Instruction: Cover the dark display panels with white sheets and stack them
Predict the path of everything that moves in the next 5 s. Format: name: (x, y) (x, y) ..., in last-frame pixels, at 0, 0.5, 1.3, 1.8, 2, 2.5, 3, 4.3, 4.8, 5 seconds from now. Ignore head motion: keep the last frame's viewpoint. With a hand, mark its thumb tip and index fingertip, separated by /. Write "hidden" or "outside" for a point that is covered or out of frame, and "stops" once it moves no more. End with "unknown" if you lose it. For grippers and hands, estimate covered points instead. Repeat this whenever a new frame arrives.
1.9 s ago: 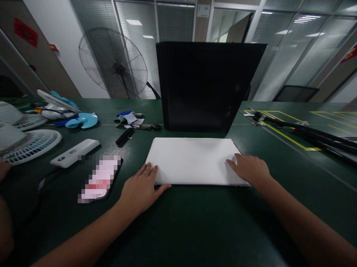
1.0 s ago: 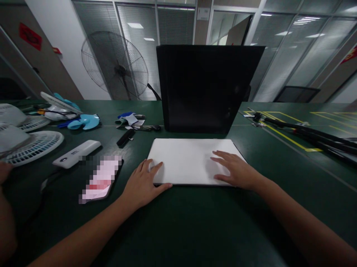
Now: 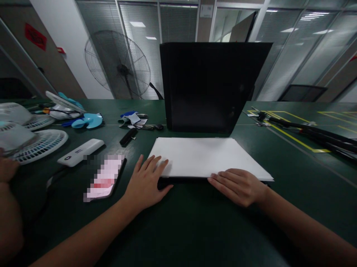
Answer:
dark flat display panel: (201, 161) (199, 158) (212, 163) (306, 202) (315, 190) (310, 188) (255, 196) (205, 171) (201, 165) (201, 165)
opaque white sheet: (201, 157) (199, 155) (212, 162) (307, 197) (321, 183) (338, 174) (332, 170) (331, 172) stops
translucent white film sheet: (201, 157) (200, 155) (208, 161) (295, 195) (311, 181) (334, 173) (330, 169) (206, 170) (198, 162) (198, 162)
translucent white film sheet: hidden hidden hidden hidden hidden hidden hidden (321, 171) (321, 171) (331, 175)
left hand: (172, 185)/(168, 161) (167, 177)/(174, 164) (172, 185)/(177, 184) (224, 191)/(227, 188) (250, 179)/(251, 175) (259, 182)/(271, 180) (190, 204)/(205, 195) (170, 201)/(175, 175) (168, 189)/(170, 168) (167, 188)/(170, 168)
right hand: (220, 187)/(209, 182) (227, 186)/(214, 180) (233, 199)/(225, 195) (320, 259)/(288, 246) (307, 203)/(295, 191) (290, 169)/(284, 164) (291, 163)/(288, 163) (243, 150)/(252, 154) (264, 149)/(267, 146) (273, 155)/(282, 153)

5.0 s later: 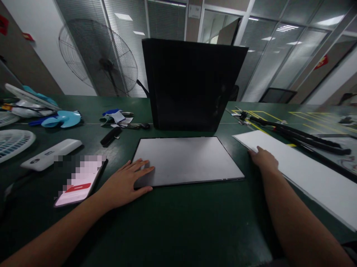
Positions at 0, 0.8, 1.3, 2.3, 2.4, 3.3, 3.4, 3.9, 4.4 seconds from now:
opaque white sheet: (293, 165) (293, 165) (293, 165) (293, 165) (293, 165) (293, 165) (288, 164) (252, 159) (183, 159)
translucent white film sheet: (293, 165) (224, 148) (185, 162) (182, 160) (182, 160) (183, 160) (183, 160) (183, 160) hidden
left hand: (150, 187)/(154, 167) (148, 182)/(147, 160) (145, 176)/(144, 159) (153, 188)/(148, 162) (153, 187)/(148, 162) (147, 177)/(146, 162) (147, 177)/(146, 162) (146, 174)/(144, 161) (143, 172)/(140, 157)
right hand: (252, 151)/(259, 149) (213, 155)/(213, 153) (182, 178)/(177, 168) (222, 150)/(222, 148) (221, 151)/(222, 151) (252, 151)/(262, 146) (255, 152)/(258, 149) (224, 141)/(226, 141) (179, 189)/(176, 184)

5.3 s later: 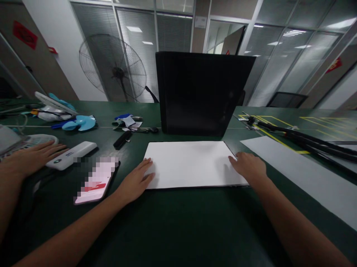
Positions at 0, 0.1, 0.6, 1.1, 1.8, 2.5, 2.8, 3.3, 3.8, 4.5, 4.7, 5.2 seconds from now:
opaque white sheet: (191, 163) (191, 163) (190, 164) (190, 164) (190, 164) (190, 164) (190, 164) (190, 164) (192, 163) (190, 156) (191, 156) (197, 162)
translucent white film sheet: (298, 168) (298, 168) (298, 168) (304, 177) (193, 167) (190, 165) (190, 165) (191, 164) (192, 163) (192, 156) (192, 156) (197, 162)
left hand: (153, 174)/(152, 162) (155, 176)/(152, 162) (157, 179)/(156, 163) (159, 182)/(161, 166) (153, 170)/(150, 159) (151, 171)/(151, 160) (155, 174)/(153, 162) (157, 176)/(154, 162) (155, 172)/(155, 162) (161, 182)/(165, 168) (157, 176)/(163, 170) (160, 181)/(164, 181)
right hand: (230, 158)/(237, 161) (230, 158)/(237, 162) (259, 155)/(269, 152) (272, 150)/(273, 155) (187, 193)/(184, 189) (225, 158)/(231, 161) (215, 163)/(220, 155) (199, 191)/(191, 170) (200, 188)/(197, 187) (206, 181)/(199, 177) (206, 183)/(199, 179) (213, 197)/(208, 194)

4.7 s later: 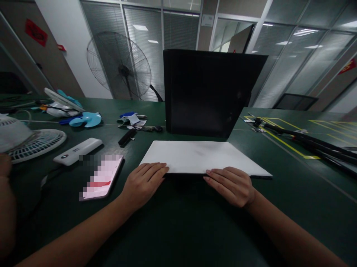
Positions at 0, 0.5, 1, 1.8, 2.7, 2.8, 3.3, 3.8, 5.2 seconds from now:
dark flat display panel: (198, 159) (205, 166) (281, 201) (278, 184) (201, 168) (199, 167) (194, 171) stops
opaque white sheet: (198, 157) (206, 164) (288, 196) (295, 166) (285, 161) (285, 161) (285, 161) (285, 161) (298, 165)
translucent white film sheet: (198, 157) (204, 163) (284, 194) (294, 165) (274, 148) (275, 154) (196, 164) (199, 166) (195, 167)
left hand: (163, 176)/(168, 170) (166, 181)/(170, 182) (237, 193)/(236, 190) (254, 180)/(266, 180) (161, 192)/(177, 177) (160, 189)/(175, 176) (165, 191)/(169, 176) (164, 190)/(166, 169) (153, 174)/(154, 164)
right hand: (213, 185)/(206, 181) (221, 200)/(215, 197) unknown

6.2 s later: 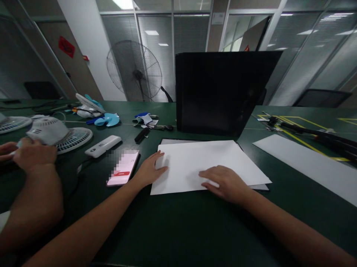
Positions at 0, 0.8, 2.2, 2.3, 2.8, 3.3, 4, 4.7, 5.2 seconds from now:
translucent white film sheet: hidden hidden (312, 164) (312, 164) (312, 164) (312, 164) (319, 168) (305, 165) (228, 174)
translucent white film sheet: (310, 162) (310, 162) (241, 170) (221, 168) (203, 163) (203, 162) (204, 163) (204, 163) hidden
left hand: (166, 167)/(163, 154) (167, 164)/(164, 156) (164, 158)/(165, 155) (166, 160)/(164, 154) (166, 164)/(164, 156) (169, 166)/(165, 155) (171, 182)/(170, 160) (171, 182)/(171, 160) (168, 165)/(165, 154)
right hand: (206, 183)/(200, 175) (241, 158)/(251, 165) (211, 172)/(212, 172) (199, 188)/(197, 182) (238, 159)/(245, 160) (239, 162)/(249, 169) (277, 158)/(285, 159) (274, 143)/(278, 146) (199, 191)/(195, 181)

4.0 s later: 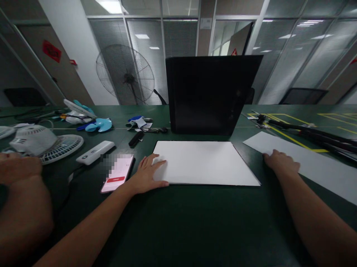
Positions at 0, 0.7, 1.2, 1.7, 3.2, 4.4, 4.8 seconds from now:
dark flat display panel: (199, 163) (199, 163) (199, 163) (199, 163) (199, 163) (197, 155) (201, 159)
opaque white sheet: (199, 162) (199, 162) (199, 162) (199, 162) (199, 162) (197, 153) (201, 156)
translucent white film sheet: (301, 159) (288, 158) (220, 171) (205, 167) (198, 161) (197, 153) (201, 156)
left hand: (168, 184)/(165, 162) (168, 184)/(166, 162) (163, 167)/(161, 157) (163, 170)/(162, 158) (166, 172)/(162, 158) (169, 170)/(173, 166) (172, 173)/(175, 173)
right hand: (266, 153)/(274, 154) (261, 140)/(265, 142) (195, 190)/(191, 181) (234, 152)/(242, 146) (203, 187)/(195, 166) (212, 176)/(206, 174) (214, 176)/(207, 173)

